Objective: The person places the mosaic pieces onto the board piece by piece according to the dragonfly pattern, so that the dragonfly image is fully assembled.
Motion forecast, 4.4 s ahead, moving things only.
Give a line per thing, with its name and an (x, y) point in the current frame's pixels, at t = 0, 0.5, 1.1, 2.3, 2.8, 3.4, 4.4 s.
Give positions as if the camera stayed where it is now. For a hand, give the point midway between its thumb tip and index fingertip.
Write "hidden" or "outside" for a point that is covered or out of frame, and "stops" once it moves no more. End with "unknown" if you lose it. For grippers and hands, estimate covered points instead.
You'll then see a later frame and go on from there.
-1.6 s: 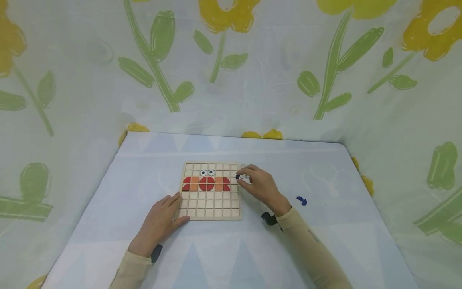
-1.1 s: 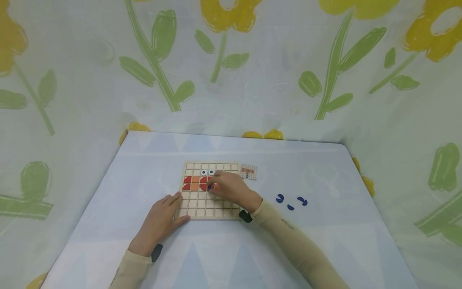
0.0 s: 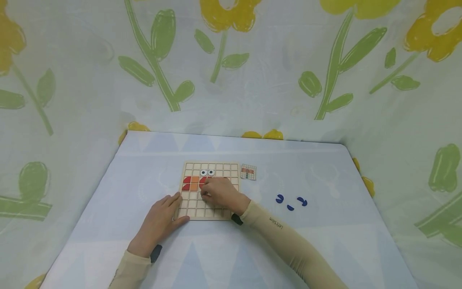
blue semicircle mosaic piece: (280, 197) (280, 197) (280, 197) (280, 197) (281, 197) (281, 197) (262, 185)
right hand: (200, 197) (200, 197) (209, 191) (280, 196) (280, 200) (280, 199) (261, 188)

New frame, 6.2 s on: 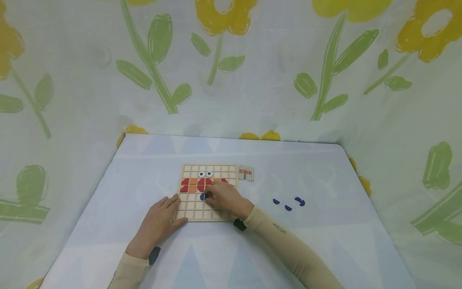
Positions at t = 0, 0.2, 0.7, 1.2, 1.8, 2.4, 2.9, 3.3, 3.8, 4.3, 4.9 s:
right hand: (203, 200) (202, 200) (202, 199) (201, 199) (209, 193) (249, 189) (272, 198) (274, 204) stops

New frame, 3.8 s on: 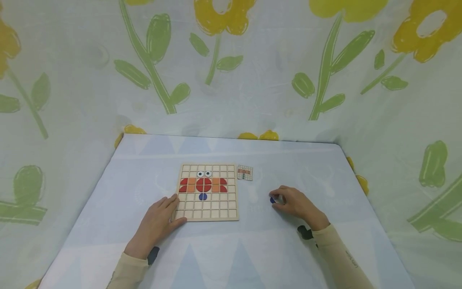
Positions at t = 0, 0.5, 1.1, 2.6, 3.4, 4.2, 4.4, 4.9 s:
blue semicircle mosaic piece: (272, 200) (272, 200) (272, 200) (269, 199) (270, 200) (241, 196) (221, 195) (201, 203)
right hand: (271, 203) (272, 203) (271, 204) (268, 203) (268, 204) (240, 199) (220, 199) (198, 207)

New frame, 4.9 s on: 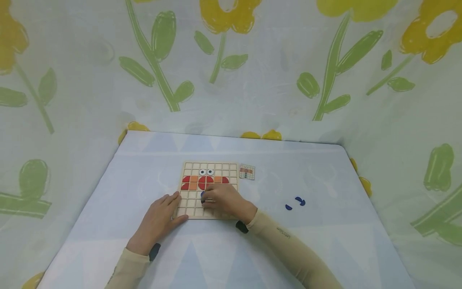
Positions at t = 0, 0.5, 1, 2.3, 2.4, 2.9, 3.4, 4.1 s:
right hand: (200, 205) (199, 208) (199, 206) (230, 194) (244, 194) (284, 202) (286, 209) (279, 205)

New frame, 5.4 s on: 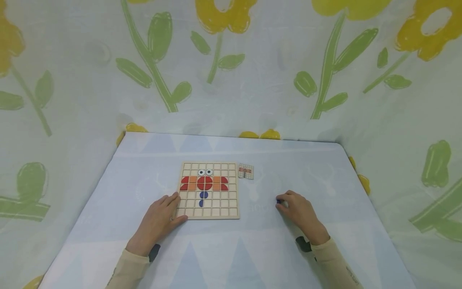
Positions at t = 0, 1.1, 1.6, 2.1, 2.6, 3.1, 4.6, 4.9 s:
blue semicircle mosaic piece: (279, 201) (247, 196) (228, 197) (210, 198) (206, 201) stops
right hand: (276, 204) (245, 200) (224, 200) (206, 202) (201, 205) (201, 204) (294, 192) (296, 198)

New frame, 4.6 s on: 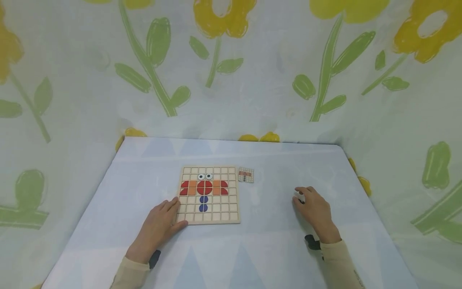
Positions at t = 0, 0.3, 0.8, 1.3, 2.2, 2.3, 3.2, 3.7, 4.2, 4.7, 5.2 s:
blue semicircle mosaic piece: hidden (299, 198) (290, 198) (290, 199) (290, 200) (290, 200) (289, 199) (263, 193) (228, 200) (211, 208) (203, 213)
right hand: (295, 195) (296, 201) (289, 201) (290, 202) (288, 203) (288, 203) (287, 203) (262, 197) (226, 204) (209, 212) (201, 216)

